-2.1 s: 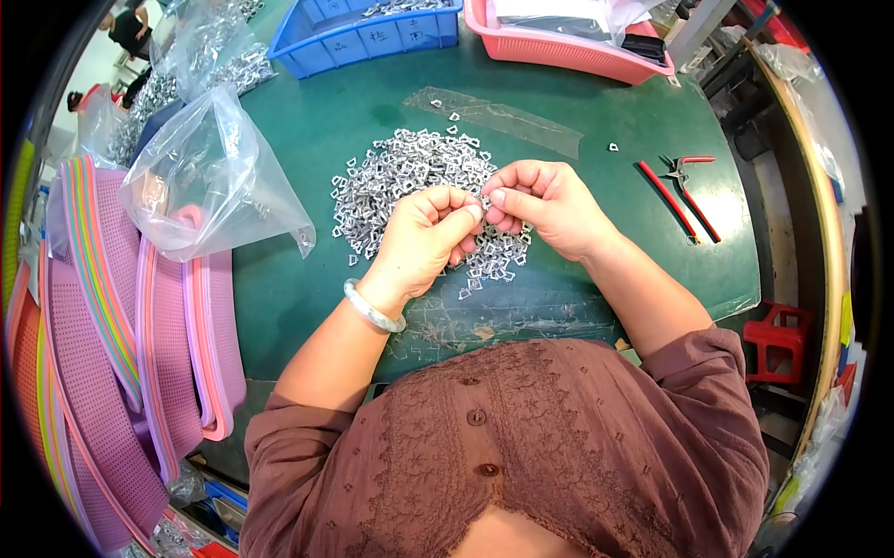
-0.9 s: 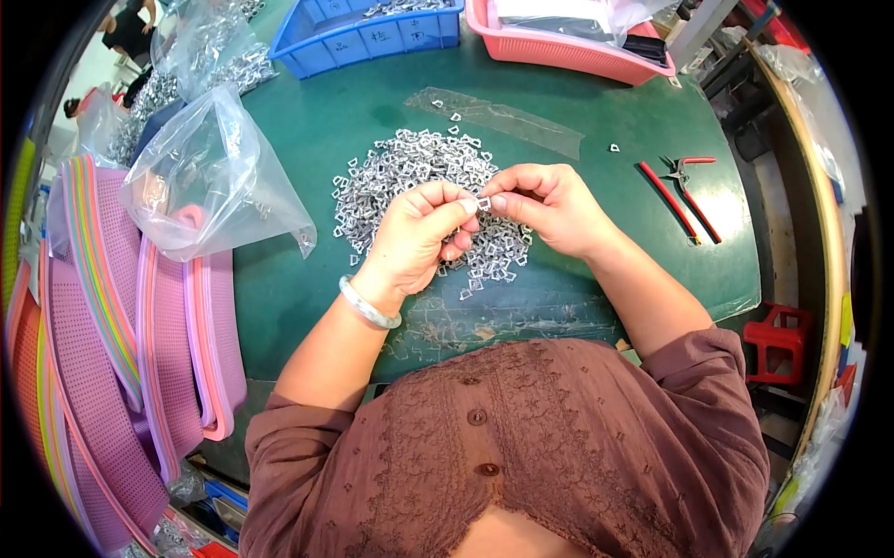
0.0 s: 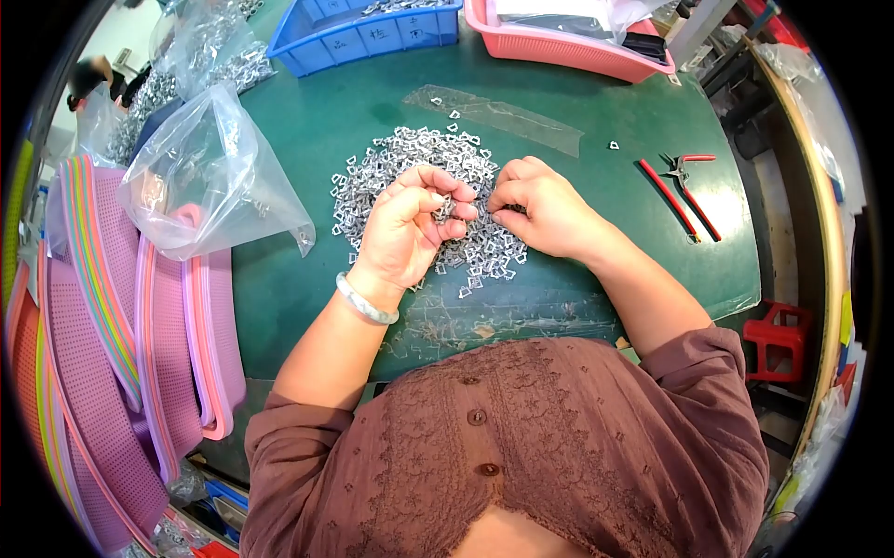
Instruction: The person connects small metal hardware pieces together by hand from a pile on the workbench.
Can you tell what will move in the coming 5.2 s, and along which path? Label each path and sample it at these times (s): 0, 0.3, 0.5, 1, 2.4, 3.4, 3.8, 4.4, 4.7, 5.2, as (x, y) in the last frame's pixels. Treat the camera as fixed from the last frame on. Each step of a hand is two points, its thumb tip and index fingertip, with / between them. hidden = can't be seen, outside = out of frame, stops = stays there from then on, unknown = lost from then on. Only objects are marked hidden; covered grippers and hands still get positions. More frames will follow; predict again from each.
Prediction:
left hand: (436, 193)/(450, 183) (464, 200)/(471, 197) (484, 214)/(485, 216) (466, 195)/(473, 199) (469, 197)/(475, 201) (454, 198)/(466, 193) (475, 203)/(479, 211) (477, 206)/(482, 207) (470, 198)/(482, 210) (472, 199)/(478, 208)
right hand: (507, 214)/(498, 208) (504, 207)/(502, 202) (500, 208)/(500, 206) (492, 201)/(487, 201) (495, 197)/(488, 199) (511, 227)/(504, 220) (499, 210)/(491, 197) (499, 202)/(496, 203) stops

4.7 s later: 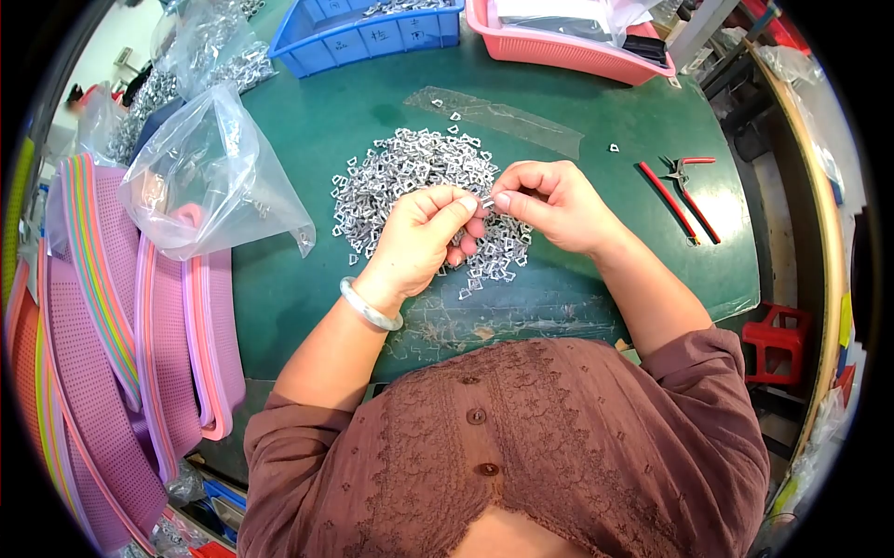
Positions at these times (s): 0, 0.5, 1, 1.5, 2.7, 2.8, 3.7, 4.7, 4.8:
small silver metal piece: (486, 202) (484, 206) (465, 220) hidden hidden hidden hidden hidden hidden
small silver metal piece: hidden hidden (514, 208) (495, 208) (489, 207) (488, 208) (481, 200) stops
right hand: (499, 199)/(498, 204) (503, 199)/(494, 194) (527, 206)/(521, 198) (503, 199)/(497, 196) (497, 199)/(491, 204) (497, 207)/(494, 213) (494, 203)/(483, 204) (500, 201)/(490, 192) (504, 195)/(495, 186)

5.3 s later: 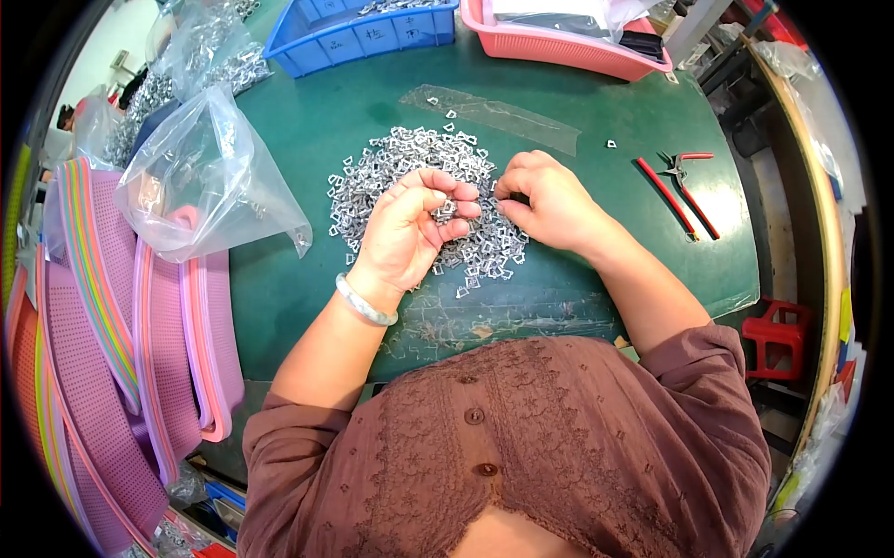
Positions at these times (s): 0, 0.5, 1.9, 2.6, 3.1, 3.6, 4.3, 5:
small silver metal piece: hidden (494, 197) (477, 196) (474, 201) (454, 203) hidden hidden hidden
left hand: (440, 193)/(452, 184) (450, 190)/(462, 189) (461, 192)/(473, 204) (462, 195)/(467, 201) (443, 191)/(453, 189) (448, 194)/(457, 193) (466, 196)/(474, 197) (462, 195)/(477, 208)
right hand: (507, 204)/(505, 197) (507, 199)/(502, 193) (490, 195)/(486, 201) (495, 195)/(486, 191) (500, 195)/(498, 187) (496, 192)/(495, 187) (495, 196)/(488, 190) (494, 197)/(488, 194)

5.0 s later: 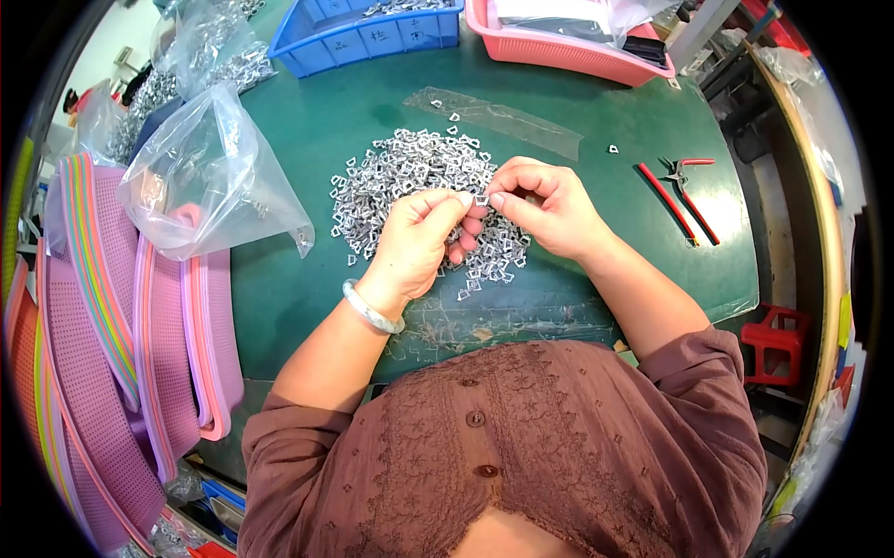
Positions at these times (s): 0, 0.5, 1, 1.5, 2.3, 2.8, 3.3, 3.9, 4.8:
left hand: (464, 198)/(479, 211) (468, 197)/(480, 215) (466, 201)/(479, 203) (470, 201)/(478, 199) (180, 164)/(185, 145) (207, 166)/(211, 154) (321, 178)/(322, 149) (453, 211)/(452, 199) (454, 227)/(456, 205)
right hand: (497, 201)/(491, 198) (498, 204)/(492, 200) (497, 204)/(492, 197) (495, 206)/(491, 198) (493, 199)/(488, 185) (483, 239)/(475, 217) (485, 234)/(481, 223) (484, 217)/(480, 208) (480, 222)/(482, 218)

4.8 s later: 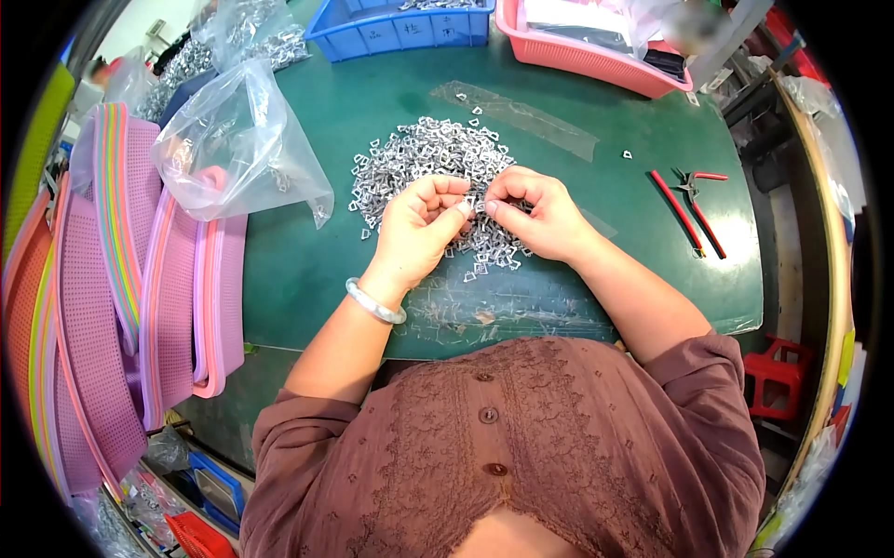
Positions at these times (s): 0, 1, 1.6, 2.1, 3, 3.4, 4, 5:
small silver metal piece: (476, 205) (477, 208) (476, 207) (479, 209) (450, 208) hidden hidden hidden
left hand: (467, 207)/(471, 188) (468, 209)/(473, 220) (468, 208)/(472, 215) (465, 209)/(471, 207) (445, 204)/(454, 196) (468, 213)/(475, 212) (467, 211)/(472, 215) (459, 204)/(466, 212)

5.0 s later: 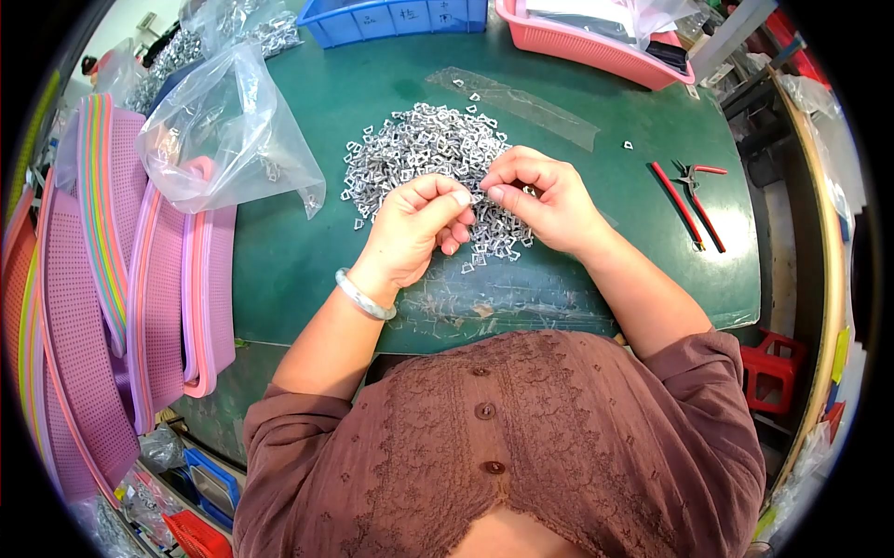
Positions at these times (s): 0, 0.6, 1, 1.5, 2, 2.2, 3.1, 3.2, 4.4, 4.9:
left hand: (458, 193)/(465, 200) (445, 187)/(460, 187) (460, 195)/(468, 198) (462, 198)/(469, 199) (466, 196)/(473, 201) (465, 196)/(474, 201) (455, 189)/(461, 193) (456, 191)/(462, 194) (462, 188)/(484, 208) (447, 185)/(456, 196)
right hand: (496, 194)/(492, 190) (492, 199)/(491, 194) (492, 200)/(489, 194) (491, 198)/(490, 192) (493, 194)/(488, 193) (490, 194)/(488, 193) (503, 202)/(501, 195) (504, 207)/(498, 200) (489, 207)/(487, 199) (489, 216)/(486, 209)

